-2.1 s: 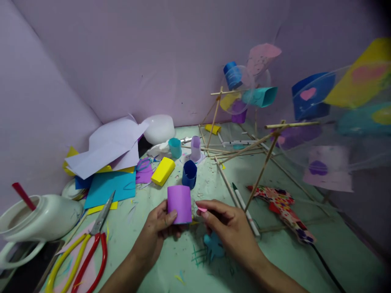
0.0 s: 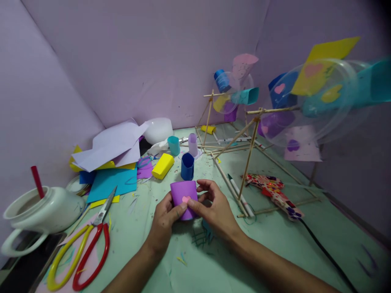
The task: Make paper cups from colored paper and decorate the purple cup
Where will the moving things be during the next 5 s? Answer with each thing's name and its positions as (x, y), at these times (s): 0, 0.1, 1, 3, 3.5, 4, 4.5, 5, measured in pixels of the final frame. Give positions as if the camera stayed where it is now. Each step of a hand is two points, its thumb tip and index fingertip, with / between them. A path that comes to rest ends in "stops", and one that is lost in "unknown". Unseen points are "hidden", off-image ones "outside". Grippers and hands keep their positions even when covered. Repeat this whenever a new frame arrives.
purple paper cup: (185, 199) (184, 199) (184, 198) hidden (187, 201) (187, 201) (185, 198) (172, 194)
teal heart cutout: (233, 143) (233, 143) (233, 143) hidden hidden (249, 155) (249, 193) (204, 164)
right hand: (187, 199)/(196, 183) (188, 199)/(196, 183) (190, 200)/(190, 196) unknown

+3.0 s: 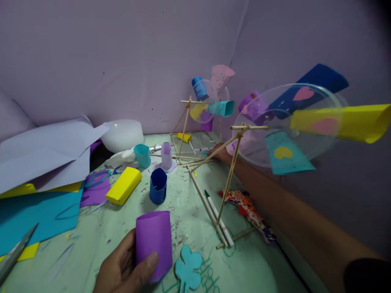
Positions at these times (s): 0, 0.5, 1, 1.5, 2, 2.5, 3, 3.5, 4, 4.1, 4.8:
purple paper cup: hidden (154, 244) (153, 248) (150, 242) (129, 239) (149, 238) (149, 238) (146, 235) (145, 245) (145, 246) (150, 251)
teal heart cutout: hidden hidden (225, 167) (233, 227) (179, 186) (160, 235) (173, 231) (154, 241) (154, 240) (155, 239) (156, 246)

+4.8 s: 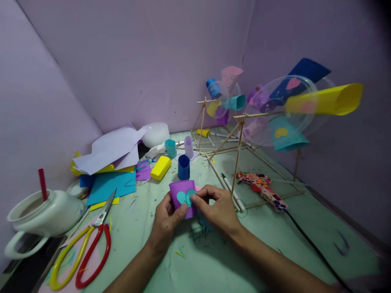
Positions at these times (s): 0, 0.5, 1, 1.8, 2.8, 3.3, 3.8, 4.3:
purple paper cup: (183, 199) (183, 200) (184, 202) (183, 201) (182, 200) (182, 201) (182, 200) (188, 206)
white marker with green tip: (233, 192) (233, 192) (233, 192) (233, 192) (233, 191) (273, 207) (213, 188) (205, 188)
right hand: (192, 196)/(194, 203) (190, 199)/(189, 188) (189, 201)/(187, 193) (187, 202)/(186, 191) (241, 198)/(243, 202) (268, 204)/(261, 206) (210, 194)/(212, 200) (189, 202)/(196, 185)

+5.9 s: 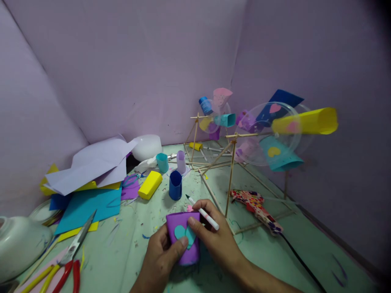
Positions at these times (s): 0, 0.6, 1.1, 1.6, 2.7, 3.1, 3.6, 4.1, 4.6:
purple paper cup: (183, 238) hidden hidden hidden (178, 224) stops
teal heart cutout: (185, 236) hidden hidden hidden (179, 222) stops
white marker with green tip: (203, 212) (215, 212) (218, 210) (221, 208) (206, 209) (201, 214) stops
right hand: (189, 219)/(193, 213) (205, 213)/(195, 210) unknown

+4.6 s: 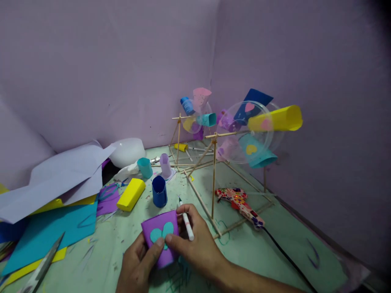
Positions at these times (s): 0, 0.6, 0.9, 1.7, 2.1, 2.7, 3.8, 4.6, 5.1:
white marker with green tip: (186, 220) (202, 214) (200, 213) (193, 209) (199, 207) (194, 208) (185, 218) stops
right hand: (166, 239)/(175, 217) (192, 214)/(185, 205) (195, 213)/(185, 209) (188, 206)/(179, 209) (194, 206)/(186, 210) (184, 213)/(178, 215) (175, 222)/(168, 224) (173, 223)/(167, 225) (172, 221)/(168, 224)

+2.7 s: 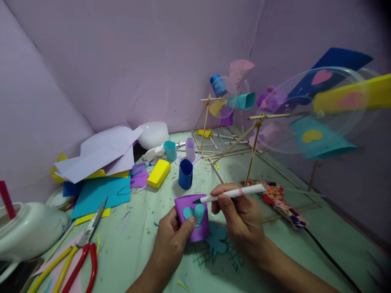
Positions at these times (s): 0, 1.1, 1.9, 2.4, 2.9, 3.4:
white marker with green tip: (230, 194) (220, 202) (219, 202) (217, 201) (218, 199) (220, 197)
right hand: (218, 197)/(212, 198) (210, 205)/(202, 205) (207, 205)/(201, 205) (206, 203)/(200, 204) (207, 200)/(201, 201) (210, 199)/(203, 199)

